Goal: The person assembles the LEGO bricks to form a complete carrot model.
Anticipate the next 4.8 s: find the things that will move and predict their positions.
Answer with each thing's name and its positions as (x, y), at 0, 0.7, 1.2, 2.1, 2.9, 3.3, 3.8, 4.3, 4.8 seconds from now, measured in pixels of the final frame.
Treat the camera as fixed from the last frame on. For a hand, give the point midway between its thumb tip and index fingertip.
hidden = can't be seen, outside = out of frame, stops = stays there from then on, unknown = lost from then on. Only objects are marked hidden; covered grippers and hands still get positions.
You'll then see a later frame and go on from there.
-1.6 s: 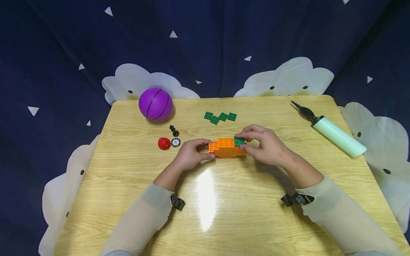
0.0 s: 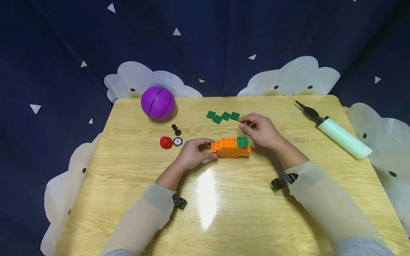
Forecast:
green square LEGO plate: (235, 116) (235, 116) (235, 116) (237, 122) (240, 122) (240, 123) (235, 129) (233, 134) (232, 137)
right hand: (241, 123) (238, 118) (237, 116) (239, 121) (242, 122) (241, 124) (237, 129) (235, 135) (234, 138)

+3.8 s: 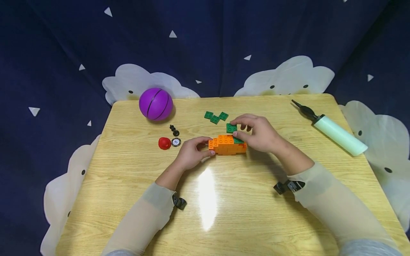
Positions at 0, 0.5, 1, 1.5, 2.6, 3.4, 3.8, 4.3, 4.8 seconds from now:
green square LEGO plate: (231, 128) (229, 134) (229, 136) stops
left hand: (216, 146) (216, 146) (216, 146) (216, 146) (216, 146) (215, 147) (215, 147) (213, 148) (211, 137)
right hand: (234, 129) (231, 135) (231, 137) (230, 138) (230, 139) (241, 142) (244, 145) stops

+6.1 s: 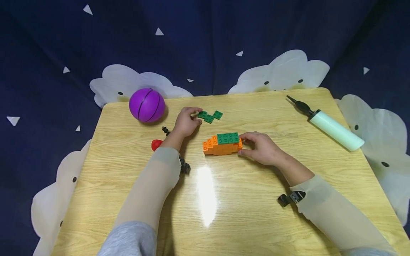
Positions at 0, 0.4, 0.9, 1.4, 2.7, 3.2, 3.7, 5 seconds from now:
green square LEGO plate: (202, 114) (202, 116) (200, 119) (198, 121) (202, 130) (207, 135) (210, 139) (211, 140)
left hand: (203, 115) (203, 115) (202, 119) (199, 121) (205, 130) (209, 137) (214, 140) (215, 140)

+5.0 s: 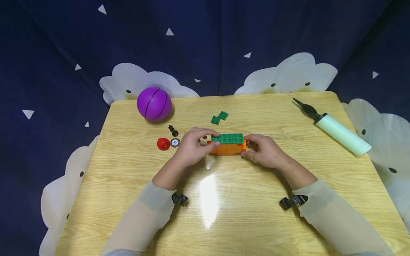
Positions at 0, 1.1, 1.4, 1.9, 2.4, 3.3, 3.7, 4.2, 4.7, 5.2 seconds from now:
left hand: (221, 139) (217, 127) (215, 123) (214, 119) (214, 120) (217, 119) (217, 121) (215, 122) stops

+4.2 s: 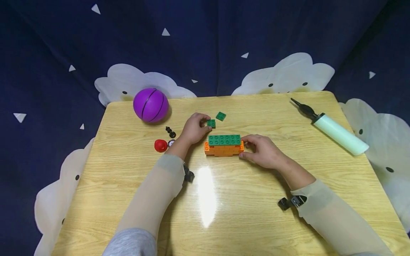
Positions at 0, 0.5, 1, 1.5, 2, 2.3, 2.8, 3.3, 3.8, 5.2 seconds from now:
green square LEGO plate: (211, 124) (211, 125) (208, 126) (204, 127) (202, 131) (201, 132) (204, 136) (208, 139) stops
left hand: (213, 123) (212, 125) (211, 126) (208, 127) (204, 131) (204, 133) (206, 138) (210, 140) stops

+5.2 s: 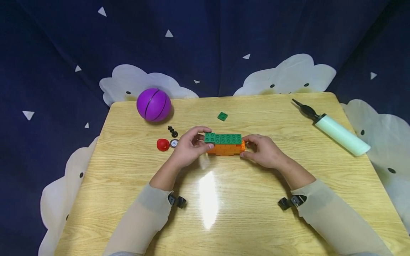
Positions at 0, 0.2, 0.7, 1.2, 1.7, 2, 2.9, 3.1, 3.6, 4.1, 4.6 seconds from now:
green square LEGO plate: (222, 116) (222, 116) (222, 116) (222, 116) (222, 116) (222, 116) (222, 116) (222, 116) (222, 118) (227, 122) (232, 125)
left hand: (214, 139) (212, 140) (209, 144) stops
right hand: (242, 148) (242, 148) (241, 148) (241, 147) (244, 139) (241, 133) (228, 119) (226, 118) (225, 120) (229, 123) (233, 126)

